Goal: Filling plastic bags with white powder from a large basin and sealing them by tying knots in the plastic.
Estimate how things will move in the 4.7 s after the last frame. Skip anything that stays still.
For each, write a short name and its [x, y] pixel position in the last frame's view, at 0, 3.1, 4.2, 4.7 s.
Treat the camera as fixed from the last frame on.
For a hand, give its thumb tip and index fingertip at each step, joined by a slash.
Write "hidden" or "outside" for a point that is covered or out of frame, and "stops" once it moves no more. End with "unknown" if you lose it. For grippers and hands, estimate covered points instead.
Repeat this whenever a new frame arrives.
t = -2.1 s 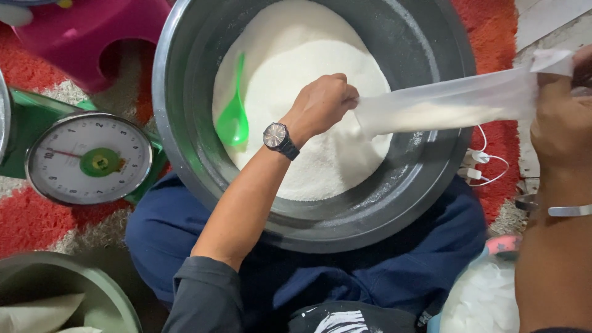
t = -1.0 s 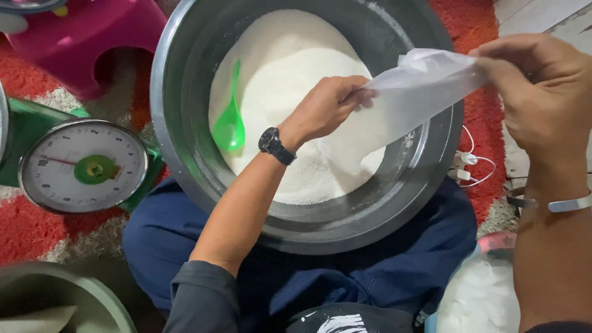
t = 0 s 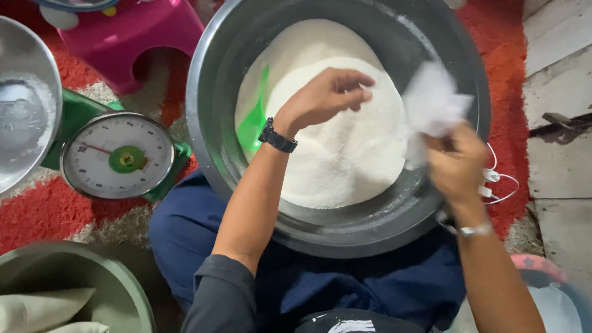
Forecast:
clear plastic bag of white powder: [79, 328] [87, 201] [339, 84] [345, 79]
left hand: [366, 98]/[372, 88] [104, 229]/[22, 181] [340, 74]/[336, 56] [342, 74]/[352, 53]
right hand: [427, 133]/[437, 127] [339, 173]/[346, 115] [341, 118]/[334, 81] [336, 104]/[344, 48]

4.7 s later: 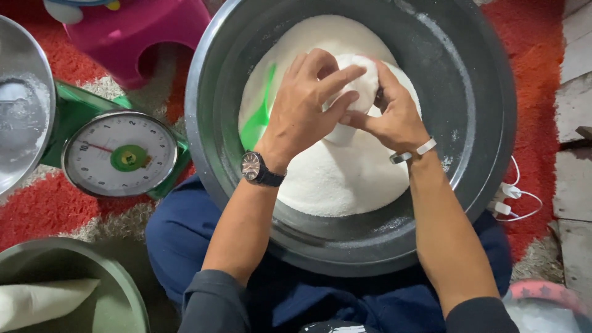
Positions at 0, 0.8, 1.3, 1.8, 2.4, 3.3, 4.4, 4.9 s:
clear plastic bag of white powder: [353, 97] [344, 112] [341, 116] [343, 122] [342, 128] [343, 123] [347, 116] [349, 114]
left hand: [350, 92]/[362, 71] [341, 91]/[348, 88] [345, 96]/[347, 88] [348, 103]/[347, 94] [344, 106]/[344, 104] [347, 104]/[348, 96] [348, 98]/[347, 92] [336, 114]/[348, 106]
right hand: [342, 123]/[354, 63] [365, 91]/[359, 77] [356, 98]/[355, 87] [359, 100]/[357, 94] [361, 102]/[357, 97] [368, 97]/[363, 91] [371, 92]/[368, 89] [379, 90]/[377, 83]

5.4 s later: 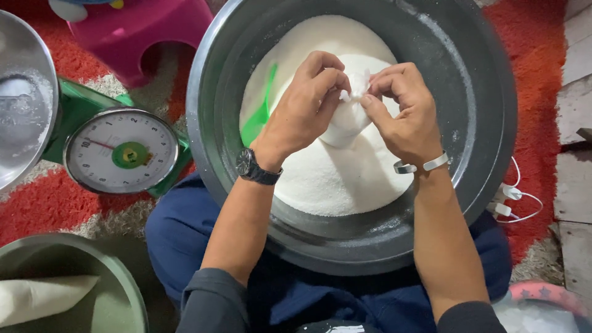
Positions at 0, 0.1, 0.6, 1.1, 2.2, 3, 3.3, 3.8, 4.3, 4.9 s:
clear plastic bag of white powder: [347, 116] [347, 116] [352, 112] [350, 114] [353, 111] [352, 115] [353, 110] [354, 103] [354, 112] [347, 101]
left hand: [339, 95]/[345, 91] [337, 92]/[346, 90] [341, 88]/[342, 87] [345, 94]/[351, 89] [349, 91]/[361, 78] [362, 96]/[369, 82] [352, 90]/[359, 74] [347, 95]/[336, 35] [359, 98]/[368, 74] [330, 73]/[331, 50]
right hand: [365, 102]/[369, 100] [367, 101]/[370, 100] [382, 95]/[383, 91] [374, 98]/[377, 94] [376, 95]/[380, 83] [371, 100]/[376, 79] [385, 95]/[391, 79] [404, 83]/[412, 71] [381, 92]/[382, 79] [413, 67]/[410, 58]

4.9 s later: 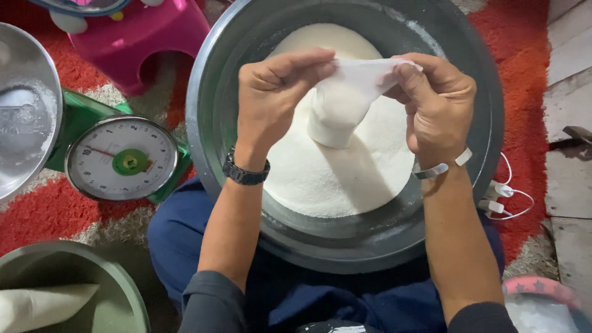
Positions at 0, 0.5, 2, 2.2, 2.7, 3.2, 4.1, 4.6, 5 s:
clear plastic bag of white powder: [342, 102] [342, 112] [393, 116] [411, 121] [423, 98] [454, 92] [482, 91] [497, 85] [499, 86]
left hand: [326, 76]/[326, 53] [341, 90]/[349, 77] [458, 20]/[414, 51] [495, 27]/[477, 33] [361, 44]/[365, 41] [356, 72]/[357, 67] [370, 72]/[376, 63] [376, 73]/[385, 64] [382, 80]/[390, 72]
right hand: [404, 69]/[401, 60] [383, 84]/[387, 67] [435, 124]/[416, 119] [433, 118]/[373, 107] [478, 99]/[472, 90] [497, 80]/[523, 72] [546, 74]/[575, 69] [587, 59]/[582, 56] outside/[590, 51]

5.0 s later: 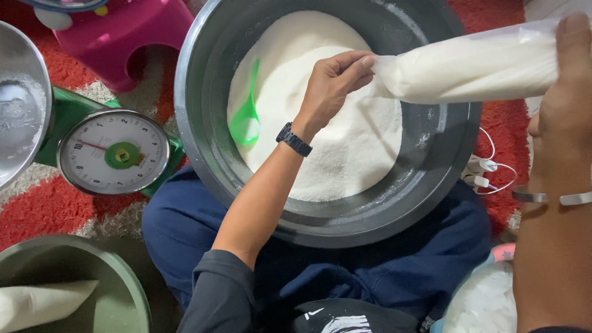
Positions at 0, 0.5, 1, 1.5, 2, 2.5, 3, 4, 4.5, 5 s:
clear plastic bag of white powder: [481, 65] [474, 65] [465, 69] [455, 64] [445, 57] [448, 54] [447, 54] [446, 55] [441, 51] [440, 61]
left hand: [368, 64]/[375, 56] [357, 60]/[364, 52] [352, 57]/[357, 52] [335, 53]/[340, 47] [328, 46]/[334, 39] [327, 47]/[334, 40] [325, 49]/[332, 44] [329, 59]/[336, 60] [331, 66]/[337, 69] [375, 107]/[370, 63]
right hand: [576, 28]/[565, 26] [568, 24]/[560, 26] [548, 31]/[559, 20] [551, 11]/[548, 20] [537, 7]/outside [540, 6]/outside [547, 3]/outside outside unknown

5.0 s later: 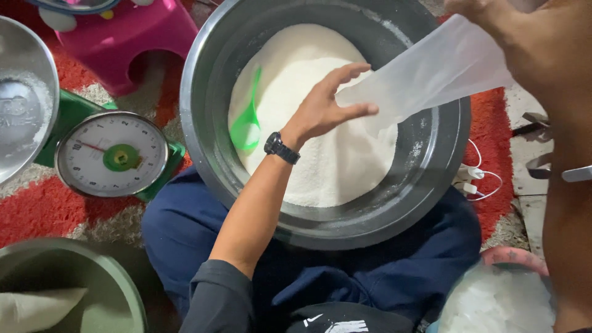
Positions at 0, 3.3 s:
green plastic scoop: [248, 118] [241, 90]
left hand: [373, 113]/[368, 70] [229, 72]/[227, 75]
right hand: [453, 0]/outside [568, 246]/[560, 247]

